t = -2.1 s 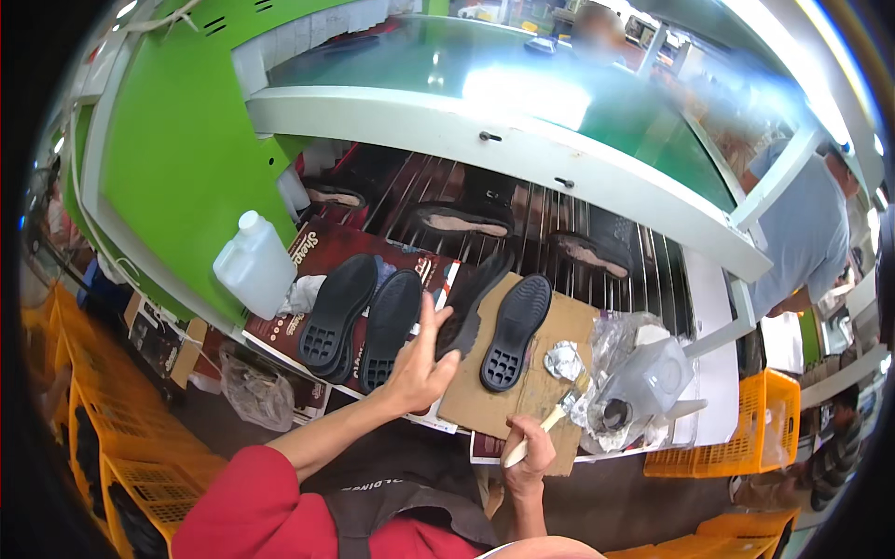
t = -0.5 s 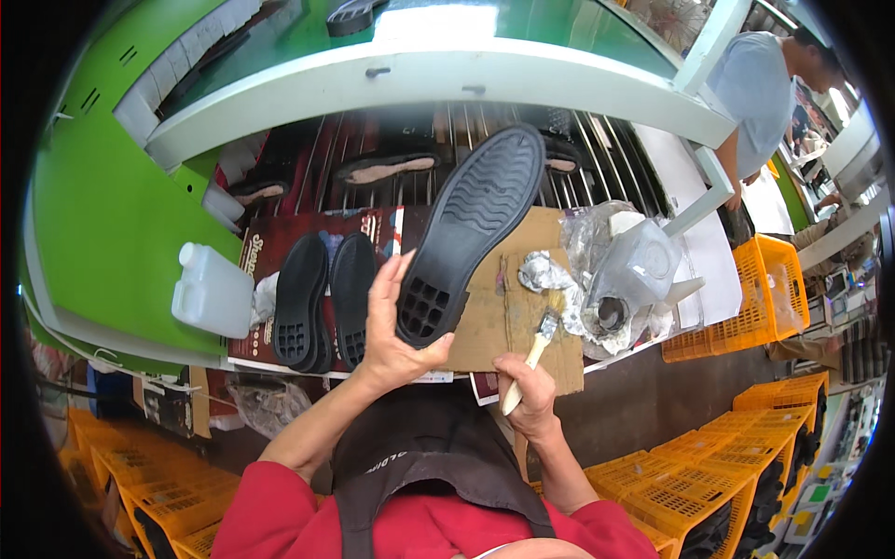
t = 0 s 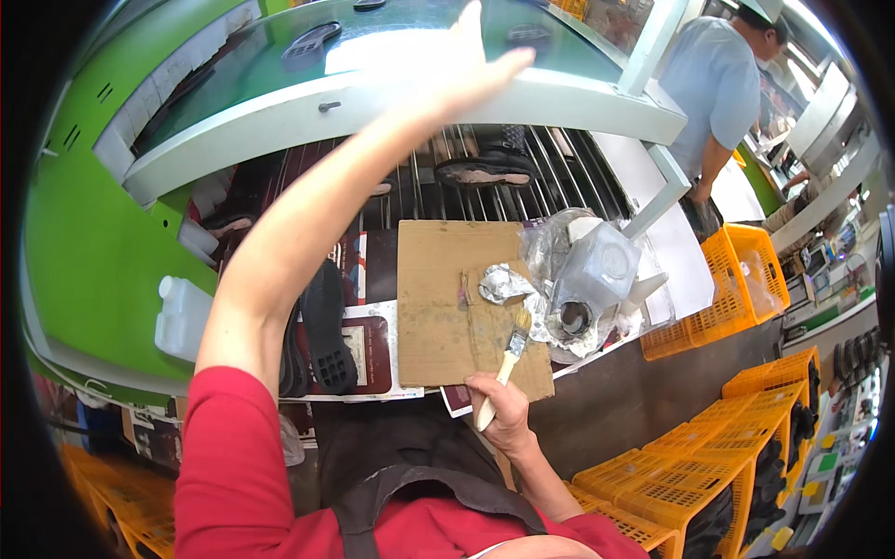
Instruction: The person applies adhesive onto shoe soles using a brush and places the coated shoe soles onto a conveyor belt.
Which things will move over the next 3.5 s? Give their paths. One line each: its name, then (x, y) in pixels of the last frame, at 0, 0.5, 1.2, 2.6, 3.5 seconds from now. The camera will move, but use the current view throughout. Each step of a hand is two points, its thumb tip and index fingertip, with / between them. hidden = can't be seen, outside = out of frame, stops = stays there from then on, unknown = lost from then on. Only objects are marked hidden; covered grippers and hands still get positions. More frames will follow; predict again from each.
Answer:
glue brush with pale handle: (503, 369) (500, 363) hidden (607, 319) (611, 313)
left hand: (533, 60)/(478, 10) (333, 312)/(321, 279) (332, 353)/(320, 331) (363, 363)/(300, 327) (328, 343)/(309, 327)
right hand: (476, 388)/(473, 383) (474, 382)/(467, 376) (545, 51)/(579, 40) (615, 315)/(612, 316) (601, 303)/(601, 313)

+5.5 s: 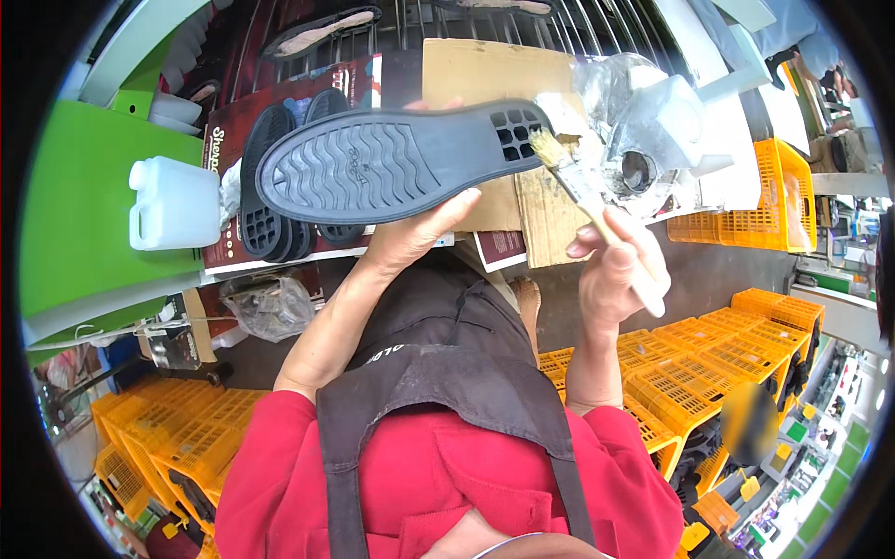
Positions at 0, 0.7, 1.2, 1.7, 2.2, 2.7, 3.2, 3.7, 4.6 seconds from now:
black shoe sole: (406, 162) (422, 185) (414, 193) (410, 195) (410, 198) (438, 202) (445, 218) (454, 235) (404, 224)
glue brush with pale handle: (593, 212) (566, 207) (538, 215) (486, 224) (446, 234) (433, 242) (432, 228) (468, 166) (447, 178)
left hand: (481, 187)/(434, 107) (490, 212)/(450, 122) (485, 215)/(449, 128) (483, 214)/(433, 128) (473, 235)/(441, 138) (492, 268)/(487, 170) (487, 288)/(478, 266) (452, 312)/(479, 268) (352, 197)/(430, 200)
right hand: (638, 242)/(615, 203) (551, 218)/(559, 212) (519, 226)/(528, 217) (471, 237)/(481, 209) (433, 241)/(440, 220) (421, 253)/(424, 234) (427, 242)/(421, 218) (459, 175)/(455, 155) (441, 191)/(437, 178)

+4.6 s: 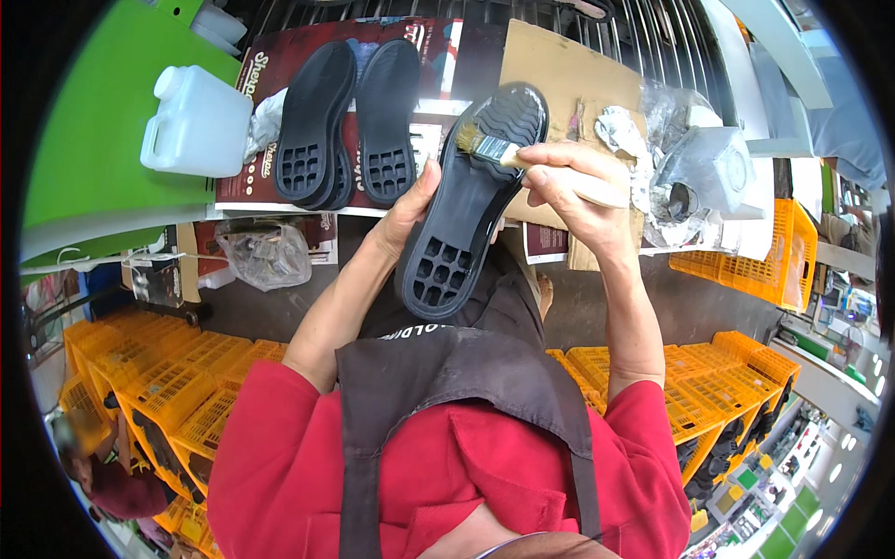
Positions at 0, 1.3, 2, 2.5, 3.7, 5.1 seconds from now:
black shoe sole: (470, 198) (455, 172) (477, 225) (463, 240) (451, 240) (467, 173)
glue brush with pale handle: (537, 165) (512, 258) (492, 251) (505, 237) (584, 217) (562, 194)
left hand: (423, 157)/(499, 180) (405, 121)/(478, 142) (476, 171)/(509, 202) (457, 199)/(485, 238) (435, 159)/(497, 241) (461, 162)/(472, 116)
right hand: (529, 177)/(526, 163) (505, 282)/(504, 256) (527, 260)/(501, 244) (536, 255)/(511, 241) (587, 245)/(573, 230) (549, 195)/(548, 189)

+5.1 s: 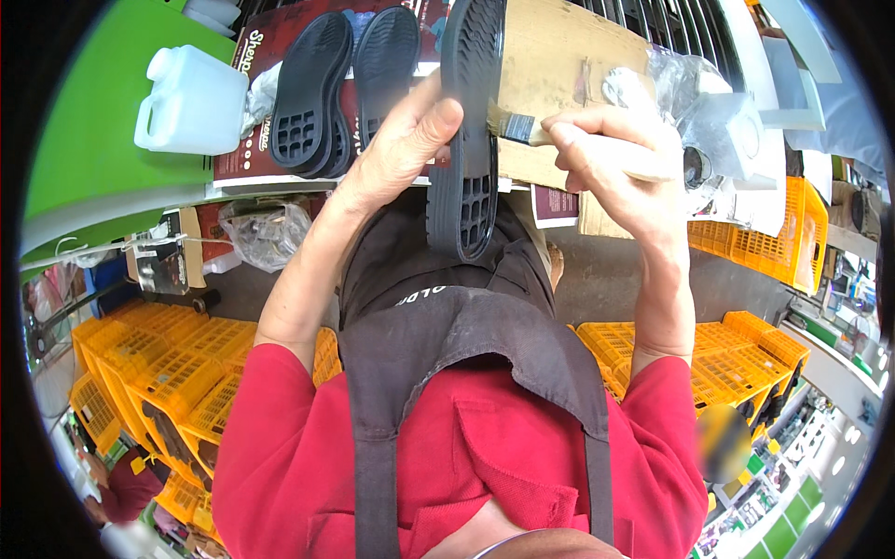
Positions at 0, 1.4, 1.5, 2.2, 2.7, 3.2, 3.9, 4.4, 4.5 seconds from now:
black shoe sole: (468, 126) (436, 164) (441, 161) (433, 142) (434, 133) (442, 157) (438, 149) (433, 141) (434, 150)
glue brush with pale handle: (571, 143) (573, 110) (566, 117) (541, 166) (549, 144) (582, 95) (555, 89) (457, 236) (480, 175)
left hand: (460, 108)/(472, 72) (465, 142)/(470, 83) (457, 135)/(465, 82) (454, 129)/(449, 64) (370, 92)/(451, 98) (400, 111)/(467, 133) (387, 108)/(456, 133) (404, 93)/(468, 121) (391, 99)/(452, 118)
right hand: (557, 143)/(555, 139) (563, 93)/(564, 114) (554, 101)/(553, 124) (563, 115)/(541, 154) (583, 154)/(561, 139) (573, 100)/(571, 81) (552, 91)/(539, 86) (489, 261)/(454, 263) (508, 206)/(476, 194)

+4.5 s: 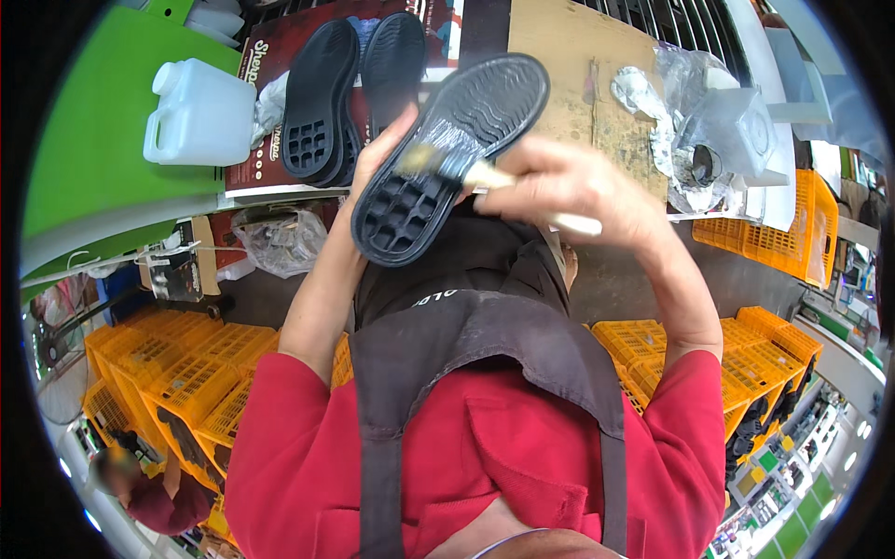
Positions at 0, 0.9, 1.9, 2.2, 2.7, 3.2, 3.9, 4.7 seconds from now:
black shoe sole: (445, 157) (424, 112) (442, 123) (485, 127) (559, 24) stops
black shoe sole: (392, 75) (392, 75) (392, 75) (392, 75) (392, 75) (392, 75) (430, 52) (496, 40)
glue brush with pale handle: (492, 182) (468, 229) (622, 128) (674, 157) (679, 195) (665, 142) (740, 189) (727, 208)
left hand: (399, 106)/(462, 123) (385, 86)/(443, 95) (394, 109)/(466, 119) (440, 108)/(492, 114) (499, 28)/(476, 0) (417, 131)/(377, 90) (416, 114)/(368, 61) (385, 75)/(445, 61)
right hand: (521, 212)/(489, 202) (485, 241)/(479, 233) (636, 138)/(618, 132) (696, 169)/(676, 153) (693, 198)/(673, 186) (692, 158)/(677, 141) (739, 177)/(735, 176) (723, 186)/(715, 187)

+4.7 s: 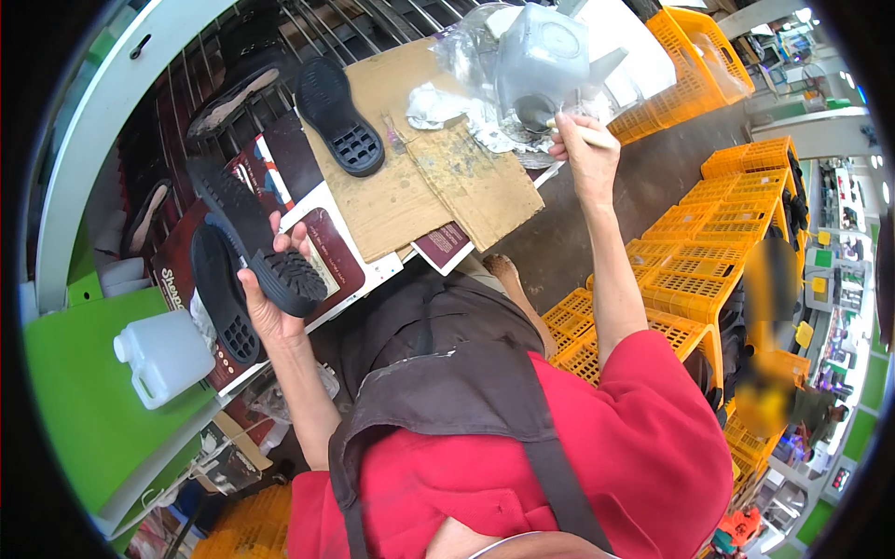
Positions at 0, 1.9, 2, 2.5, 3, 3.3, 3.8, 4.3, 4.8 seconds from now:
black shoe sole: (256, 238) (360, 208) (361, 211) (356, 215) (359, 218) (365, 221) (378, 221) (398, 215) (400, 238)
glue brush with pale handle: (579, 131) (503, 171) (498, 174) (469, 190) (441, 212) (428, 222) (411, 244) (396, 259) (395, 216)
left hand: (242, 275)/(278, 219) (436, 200)/(376, 138) (439, 201)/(380, 138) (435, 198)/(382, 138) (437, 195)/(391, 141) (438, 216)/(391, 140) (430, 225)/(408, 147) (453, 245)/(452, 207) (471, 288)/(460, 262)
right hand: (560, 118)/(556, 123) (500, 184)/(500, 153) (493, 186)/(493, 156) (458, 206)/(460, 171) (425, 232)/(427, 214) (413, 242)/(415, 225) (399, 266)/(397, 254) (388, 279)/(383, 265) (393, 239)/(383, 225)

